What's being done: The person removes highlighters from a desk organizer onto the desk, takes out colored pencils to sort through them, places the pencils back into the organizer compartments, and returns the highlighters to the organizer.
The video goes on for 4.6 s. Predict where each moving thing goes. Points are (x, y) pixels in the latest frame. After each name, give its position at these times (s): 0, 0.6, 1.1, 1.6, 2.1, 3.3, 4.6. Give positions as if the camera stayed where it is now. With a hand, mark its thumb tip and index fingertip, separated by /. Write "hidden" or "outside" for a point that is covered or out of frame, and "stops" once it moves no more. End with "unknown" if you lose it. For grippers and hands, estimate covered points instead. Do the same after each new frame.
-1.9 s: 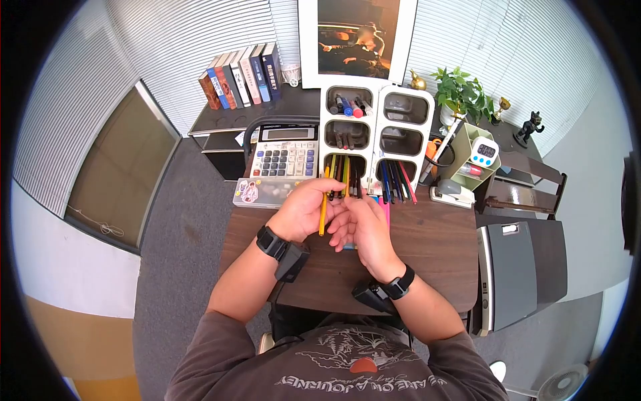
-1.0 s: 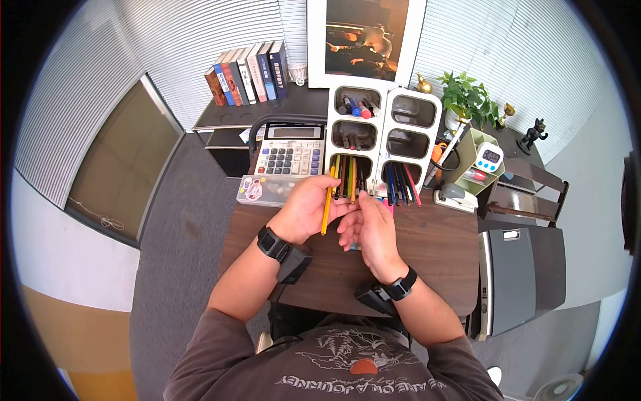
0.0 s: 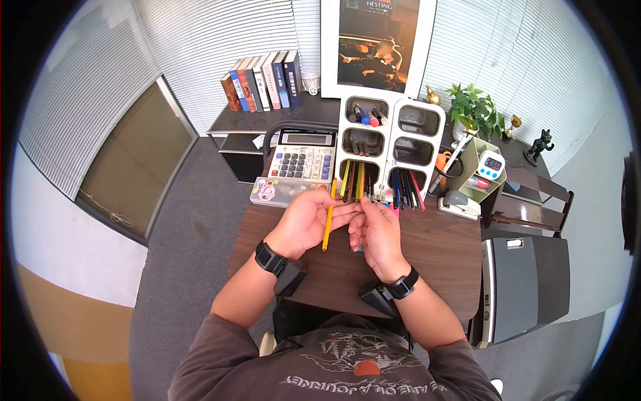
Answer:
yellow pencil: (330, 215) (305, 233) (304, 235) (307, 235) (305, 220) (328, 201) (315, 205)
left hand: (333, 200)/(351, 189) (309, 215)/(322, 213) (307, 216)/(320, 216) (310, 216)/(324, 216) (294, 196)/(307, 196) (315, 150)/(322, 169) (300, 162)/(314, 172)
right hand: (367, 198)/(359, 211) (367, 200)/(359, 206) (369, 202)/(357, 206) (374, 200)/(354, 208) (328, 230)/(327, 254) (336, 244)/(339, 258) (317, 250)/(317, 259)

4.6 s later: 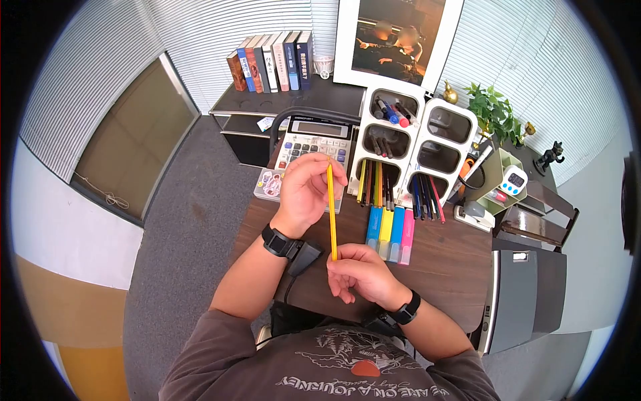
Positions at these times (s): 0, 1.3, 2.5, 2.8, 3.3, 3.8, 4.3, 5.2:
yellow pencil: (332, 213) (325, 213) (328, 213) (326, 211) (332, 204) (463, 230) (444, 204) (439, 199)
right hand: (331, 262)/(330, 271) (325, 260)/(324, 266) (333, 253)/(326, 265) (330, 256)/(325, 267) (351, 258)/(350, 279) (474, 271)/(465, 292) (455, 225)/(449, 246) (455, 209)/(446, 233)

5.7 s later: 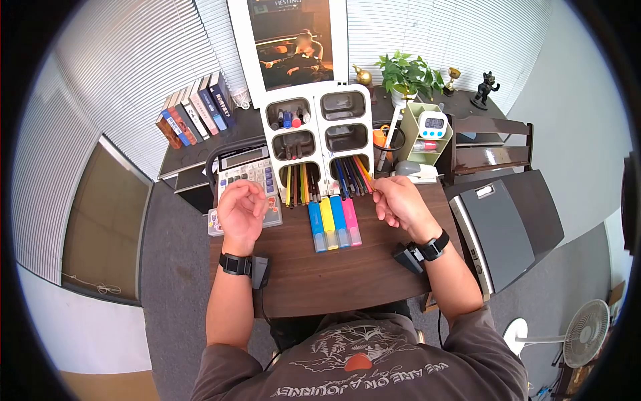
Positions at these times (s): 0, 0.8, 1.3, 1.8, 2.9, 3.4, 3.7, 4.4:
right hand: (376, 183)/(378, 199) (377, 175)/(377, 199) (379, 171)/(370, 207) (378, 170)/(368, 206) (378, 172)/(369, 207) (378, 172)/(369, 207) (378, 172)/(369, 207) (375, 200)/(367, 210)

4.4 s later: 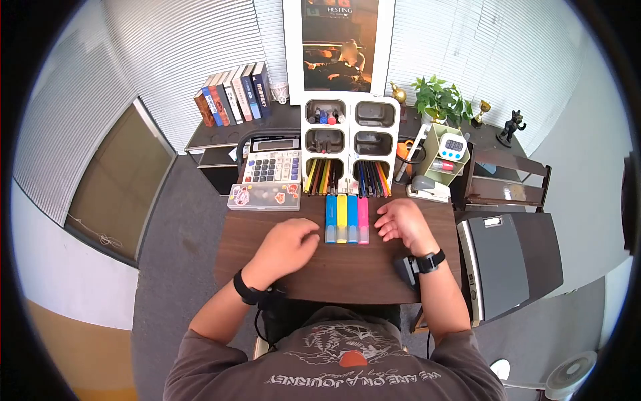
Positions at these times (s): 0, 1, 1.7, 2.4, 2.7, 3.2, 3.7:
blue and yellow highlighter pair: (335, 219) (322, 247) (302, 252) (289, 262) (302, 244) (376, 174) (383, 154)
blue and pink highlighter pair: (358, 219) (363, 246) (367, 250) (363, 145) (366, 145) (366, 145) hidden
left hand: (313, 240)/(317, 223) (321, 285)/(322, 265) (293, 272)/(285, 250) (279, 281)/(270, 259) (278, 262)/(290, 248) (374, 216)/(362, 184) (378, 162)/(372, 155)
right hand: (388, 205)/(379, 213) (363, 282)/(368, 265) (378, 269)/(393, 258) (366, 151)/(384, 153) (330, 234)/(342, 247) (377, 181)/(362, 194) (389, 148)/(373, 152)

